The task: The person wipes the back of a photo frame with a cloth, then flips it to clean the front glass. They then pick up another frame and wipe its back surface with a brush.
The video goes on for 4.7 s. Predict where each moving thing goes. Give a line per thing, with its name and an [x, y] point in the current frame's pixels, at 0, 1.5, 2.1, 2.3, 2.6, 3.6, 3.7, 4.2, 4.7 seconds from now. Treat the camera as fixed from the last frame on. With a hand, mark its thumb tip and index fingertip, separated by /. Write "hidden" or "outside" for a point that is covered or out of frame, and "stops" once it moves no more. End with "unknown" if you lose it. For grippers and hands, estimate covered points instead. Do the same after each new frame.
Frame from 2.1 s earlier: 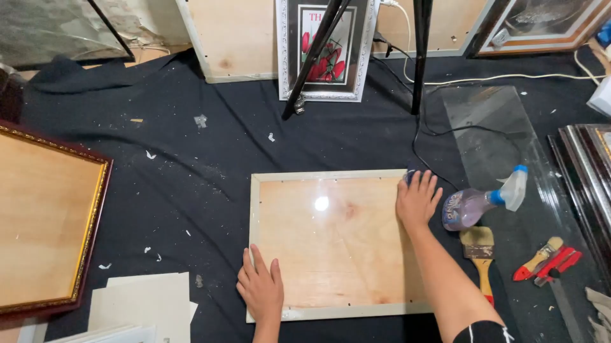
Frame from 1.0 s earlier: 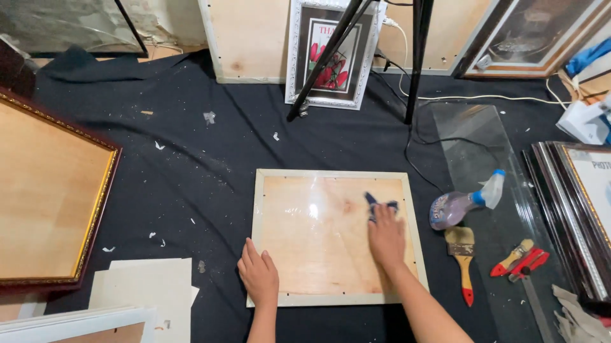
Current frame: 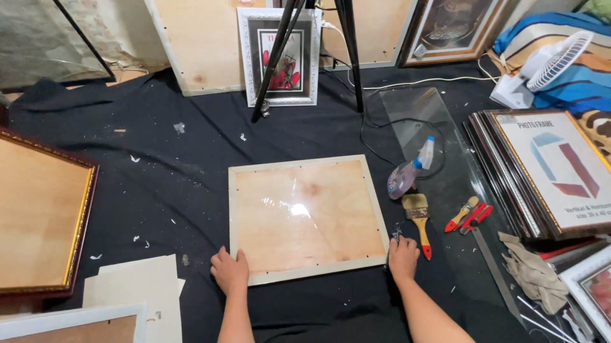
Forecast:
photo frame with gold-trimmed dark border and plywood back: [305, 216] [318, 226] [316, 225] [314, 225] [313, 221] [301, 221] [294, 223] [308, 224] [362, 213]
dark blue cloth: [398, 237] [297, 251] [390, 236] [327, 244] [245, 253] [383, 248] [370, 259] [395, 237] [431, 254]
left hand: [239, 250]/[221, 248] [228, 266]/[229, 247] [225, 265]/[230, 247] [222, 267]/[228, 249] [222, 266]/[246, 250] [230, 251]/[228, 242] [276, 250]/[263, 247] [309, 249]/[282, 236] [316, 233]/[322, 224]
right hand: [393, 240]/[401, 235] [291, 275]/[285, 251] [391, 258]/[383, 234] [334, 270]/[319, 249] [246, 284]/[232, 266] [390, 263]/[377, 251] [376, 273]/[365, 263] [410, 227]/[397, 228] [434, 233]/[430, 221]

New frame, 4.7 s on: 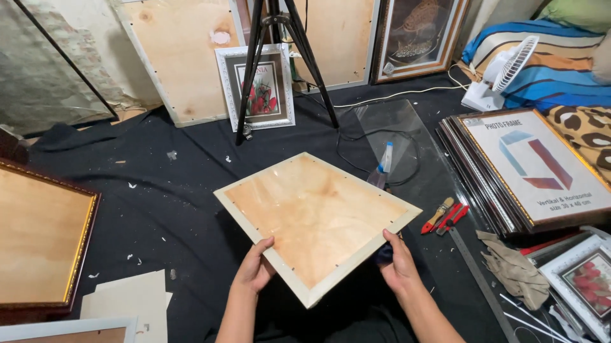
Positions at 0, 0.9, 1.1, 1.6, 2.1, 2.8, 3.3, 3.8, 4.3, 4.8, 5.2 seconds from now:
photo frame with gold-trimmed dark border and plywood back: [313, 217] [286, 217] [285, 218] [284, 216] [283, 216] [278, 217] [275, 222] [252, 231] [247, 237] [251, 247] [293, 224]
dark blue cloth: [386, 252] [356, 250] [346, 226] [269, 266] [233, 270] [236, 273] [338, 238] [310, 265] [330, 247] [327, 245] [347, 248]
left hand: [273, 238]/[282, 231] [237, 260]/[237, 247] [236, 263]/[229, 255] [226, 261]/[223, 253] [225, 261]/[223, 253] [220, 263]/[221, 252] [212, 262]/[215, 251] [283, 267]/[301, 263] [278, 287]/[274, 281] [242, 305]/[247, 297] [239, 267]/[252, 265]
right hand: [385, 232]/[385, 222] [357, 250]/[357, 242] [340, 239]/[348, 229] [280, 281]/[279, 271] [231, 297]/[217, 280] [243, 296]/[224, 284] [349, 253]/[332, 242] [315, 280]/[303, 271] [337, 228]/[321, 235] [317, 233]/[314, 229] [342, 231]/[350, 232]

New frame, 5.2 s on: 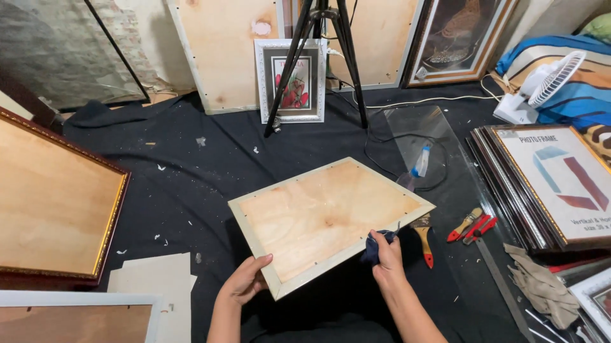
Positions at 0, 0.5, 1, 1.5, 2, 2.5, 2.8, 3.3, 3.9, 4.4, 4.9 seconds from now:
photo frame with gold-trimmed dark border and plywood back: [325, 218] [333, 214] [325, 217] [326, 212] [324, 215] [321, 216] [319, 218] [318, 218] [304, 219] [293, 233] [302, 255]
dark blue cloth: [376, 248] [368, 250] [407, 215] [271, 256] [371, 229] [299, 245] [397, 226] [295, 248] [392, 239] [380, 252] [382, 258]
left hand: [272, 256]/[282, 255] [267, 243]/[271, 240] [261, 245]/[251, 238] [259, 245]/[250, 239] [256, 242]/[247, 235] [250, 243]/[246, 233] [251, 242]/[248, 232] [244, 244]/[240, 239] [212, 280]/[239, 261] [329, 272]/[329, 268] [324, 304]/[320, 292]
right hand: [373, 230]/[380, 231] [368, 234]/[376, 238] [400, 217]/[406, 216] [251, 289]/[245, 271] [364, 254]/[358, 225] [310, 262]/[291, 253] [390, 243]/[392, 225] [297, 263]/[283, 252] [402, 246]/[385, 236] [376, 257]/[376, 253] [381, 236]/[366, 238]

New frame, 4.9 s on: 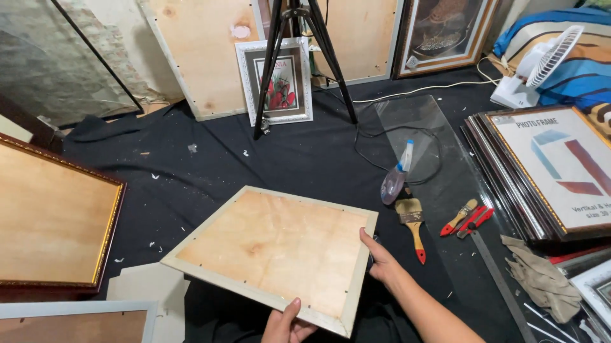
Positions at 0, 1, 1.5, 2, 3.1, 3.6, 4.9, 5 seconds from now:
photo frame with gold-trimmed dark border and plywood back: [282, 252] [322, 207] [310, 205] [310, 204] [305, 210] [315, 208] [322, 218] [324, 218]
dark blue cloth: [358, 252] [363, 262] [380, 245] [272, 253] [352, 234] [263, 263] [389, 258] [390, 257]
left hand: [298, 300]/[298, 288] [267, 237]/[280, 237] [260, 240]/[263, 229] [254, 239]/[251, 231] [247, 242]/[246, 233] [263, 246]/[270, 245] [334, 259]/[348, 237] [336, 257]/[350, 237]
right hand: [361, 230]/[349, 233] [366, 230]/[362, 229] [372, 237]/[375, 246] [253, 276]/[248, 257] [358, 253]/[346, 238] [270, 282]/[254, 270] [392, 229]/[379, 229] [396, 226]/[382, 227]

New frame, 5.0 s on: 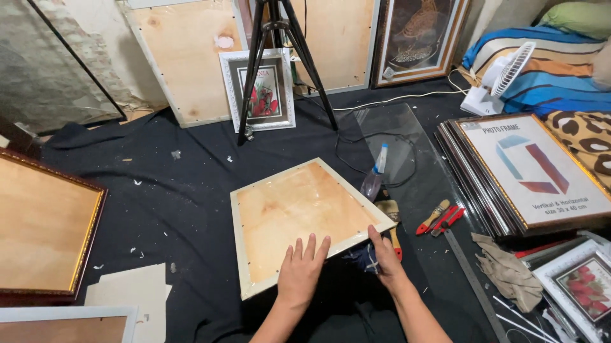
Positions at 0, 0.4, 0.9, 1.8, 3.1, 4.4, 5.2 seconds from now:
photo frame with gold-trimmed dark border and plywood back: [302, 221] [263, 199] [231, 249] [277, 224] stops
dark blue cloth: [365, 257] [348, 248] [365, 240] [361, 240] [343, 201] [216, 213] [245, 265]
left hand: [314, 259]/[326, 239] [267, 231]/[260, 204] [149, 279]/[165, 266] [213, 216]/[222, 217] [221, 235]/[214, 227] stops
right hand: [370, 227]/[358, 229] [358, 227]/[347, 230] [375, 217]/[353, 227] [352, 223]/[354, 225] [335, 202]/[344, 190] [210, 220]/[207, 208] [242, 272]/[235, 255]

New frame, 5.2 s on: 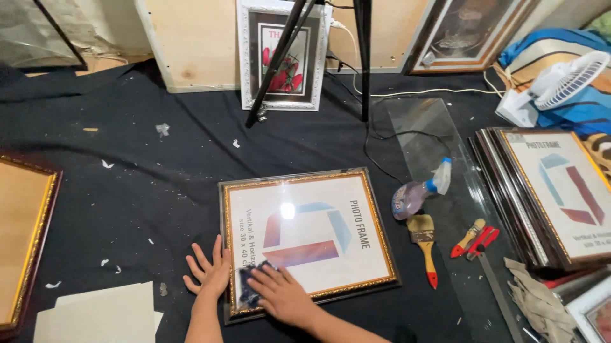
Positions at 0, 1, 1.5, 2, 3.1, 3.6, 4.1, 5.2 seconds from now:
photo frame with gold-trimmed dark border and plywood back: [304, 240] [303, 240] [311, 250] [309, 241] outside [409, 325] [358, 253] [597, 205]
dark blue cloth: [254, 284] [422, 271] stops
left hand: [225, 248]/[218, 237] [236, 287]/[208, 292] [213, 276]/[219, 295] [187, 276]/[207, 300] unknown
right hand: [258, 301]/[249, 278] [381, 258]/[386, 245] [395, 244]/[397, 255] [409, 232]/[394, 234] outside/[540, 319] [442, 273]/[447, 238] outside/[443, 300] outside

